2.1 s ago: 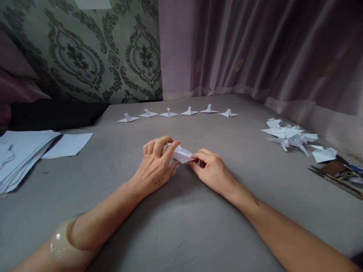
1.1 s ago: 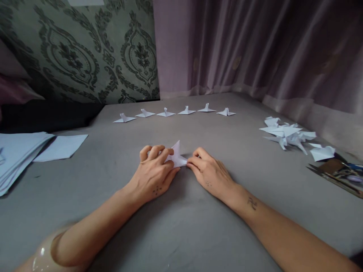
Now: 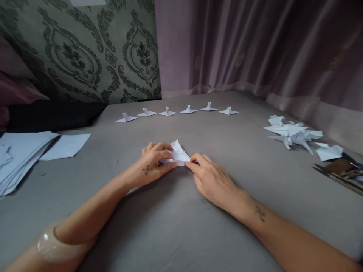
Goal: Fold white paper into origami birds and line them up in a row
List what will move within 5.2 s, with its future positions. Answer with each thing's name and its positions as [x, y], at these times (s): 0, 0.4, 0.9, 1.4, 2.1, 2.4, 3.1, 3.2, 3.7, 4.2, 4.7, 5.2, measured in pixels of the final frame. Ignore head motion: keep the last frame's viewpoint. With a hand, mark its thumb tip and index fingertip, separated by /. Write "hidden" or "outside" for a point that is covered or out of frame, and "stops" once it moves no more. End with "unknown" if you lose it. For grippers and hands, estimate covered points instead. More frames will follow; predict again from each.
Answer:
left hand: [174, 164]/[173, 164] [171, 164]/[175, 164] [171, 160]/[165, 150] [175, 168]/[183, 165] [178, 170]/[186, 169] [177, 171]/[189, 166] [185, 173]/[193, 166] [185, 172]/[194, 167] [189, 172]/[199, 167] [180, 168]/[186, 167] [165, 156]/[176, 149] [165, 160]/[182, 154]
right hand: [198, 171]/[185, 168] [198, 172]/[184, 169] [197, 171]/[182, 167] [201, 174]/[184, 172] [194, 161]/[191, 160] [195, 157]/[192, 159] [199, 156]/[197, 151] [199, 155]/[197, 151] [200, 155]/[197, 151] [197, 155]/[194, 156] [198, 163]/[187, 155] [191, 166]/[183, 164]

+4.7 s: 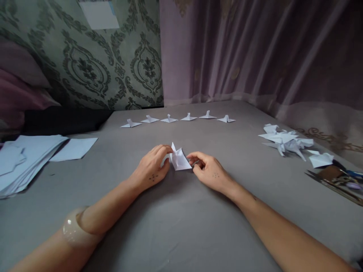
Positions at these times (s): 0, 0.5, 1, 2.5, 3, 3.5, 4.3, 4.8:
partly folded white origami paper: [180, 159] [178, 159] [183, 159] [185, 157] [184, 161] [181, 164] [185, 165] [186, 163]
left hand: [165, 160]/[175, 153] [166, 163]/[182, 157] [175, 162]/[178, 163] [180, 157]/[178, 161] [176, 159]/[174, 165] [177, 159]/[175, 164] [183, 162]/[183, 158] [181, 160]/[181, 161]
right hand: [196, 166]/[186, 159] [189, 169]/[182, 167] [196, 156]/[192, 156] [195, 158]/[189, 161] [194, 156]/[195, 157] [189, 163]/[188, 158] [192, 161]/[190, 159] [191, 161]/[191, 160]

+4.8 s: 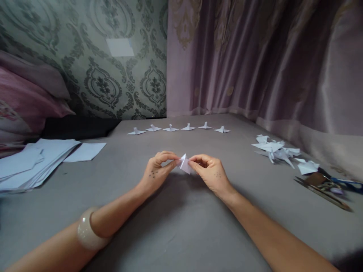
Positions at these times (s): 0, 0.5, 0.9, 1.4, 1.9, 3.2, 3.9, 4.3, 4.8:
partly folded white origami paper: [184, 164] [185, 163] [184, 168] [183, 171] [183, 174] [183, 162] [184, 158] [182, 159] [182, 162]
left hand: [180, 161]/[180, 162] [181, 164]/[183, 164] [181, 166]/[183, 166] [182, 167]/[183, 169] [185, 168]/[182, 170] [179, 159]/[176, 161] [184, 165]/[182, 163] [182, 164]/[178, 157] [182, 163]/[181, 163]
right hand: [189, 162]/[188, 162] [186, 164]/[185, 163] [186, 166]/[185, 166] [185, 167]/[185, 166] [186, 168]/[184, 171] [184, 163]/[183, 160] [188, 162]/[186, 163] [186, 165]/[184, 166] [187, 166]/[188, 163]

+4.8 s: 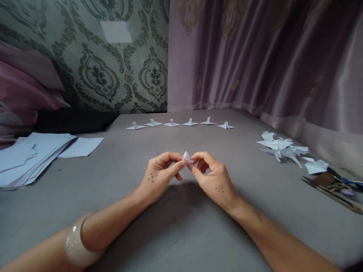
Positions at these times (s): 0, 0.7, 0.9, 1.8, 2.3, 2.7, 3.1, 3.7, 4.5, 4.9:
partly folded white origami paper: [186, 160] [188, 160] [188, 160] [186, 166] [190, 169] [190, 170] [190, 170] [190, 173] [184, 164] [188, 163]
left hand: [186, 162]/[185, 162] [184, 165]/[188, 164] [185, 166]/[188, 164] [184, 160]/[187, 164] [187, 162]/[190, 168] [188, 164]/[189, 168] [189, 166]/[189, 166] [194, 170]/[193, 176] [185, 162]/[187, 170] [186, 162]/[186, 172]
right hand: [191, 165]/[192, 162] [191, 165]/[190, 165] [192, 165]/[190, 166] [188, 168]/[183, 164] [191, 161]/[186, 163] [193, 161]/[189, 163] [187, 166]/[187, 165] [191, 163]/[189, 167] [188, 162]/[188, 164] [190, 162]/[191, 161]

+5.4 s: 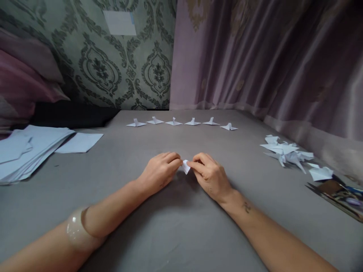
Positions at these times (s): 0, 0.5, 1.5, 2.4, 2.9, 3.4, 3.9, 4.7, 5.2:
left hand: [178, 165]/[182, 167] [178, 175]/[182, 172] [181, 160]/[176, 171] [181, 165]/[176, 172] [181, 166]/[177, 172] [181, 169]/[176, 171] [178, 178]/[180, 180] [171, 173]/[178, 172] [180, 168]/[184, 169]
right hand: [195, 166]/[185, 165] [194, 175]/[187, 171] [188, 166]/[191, 173] [188, 167]/[191, 171] [189, 167]/[189, 171] [188, 167]/[189, 170] [193, 171]/[185, 173] [197, 171]/[189, 170] [185, 180]/[189, 174]

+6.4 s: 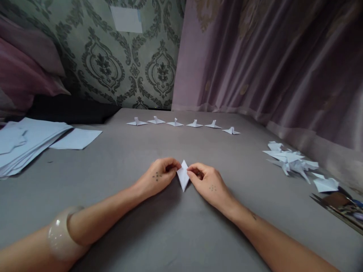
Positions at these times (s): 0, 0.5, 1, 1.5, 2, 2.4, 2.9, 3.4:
left hand: [177, 170]/[182, 171] [177, 178]/[183, 176] [179, 172]/[181, 176] [174, 172]/[180, 173] [181, 171]/[180, 176] [180, 171]/[179, 174] [180, 172]/[177, 174] [175, 182]/[183, 181]
right hand: [190, 173]/[186, 173] [194, 180]/[187, 177] [196, 172]/[191, 171] [192, 174]/[188, 177] [191, 172]/[190, 177] [191, 173]/[191, 177] [191, 175]/[192, 178] [194, 179]/[186, 178]

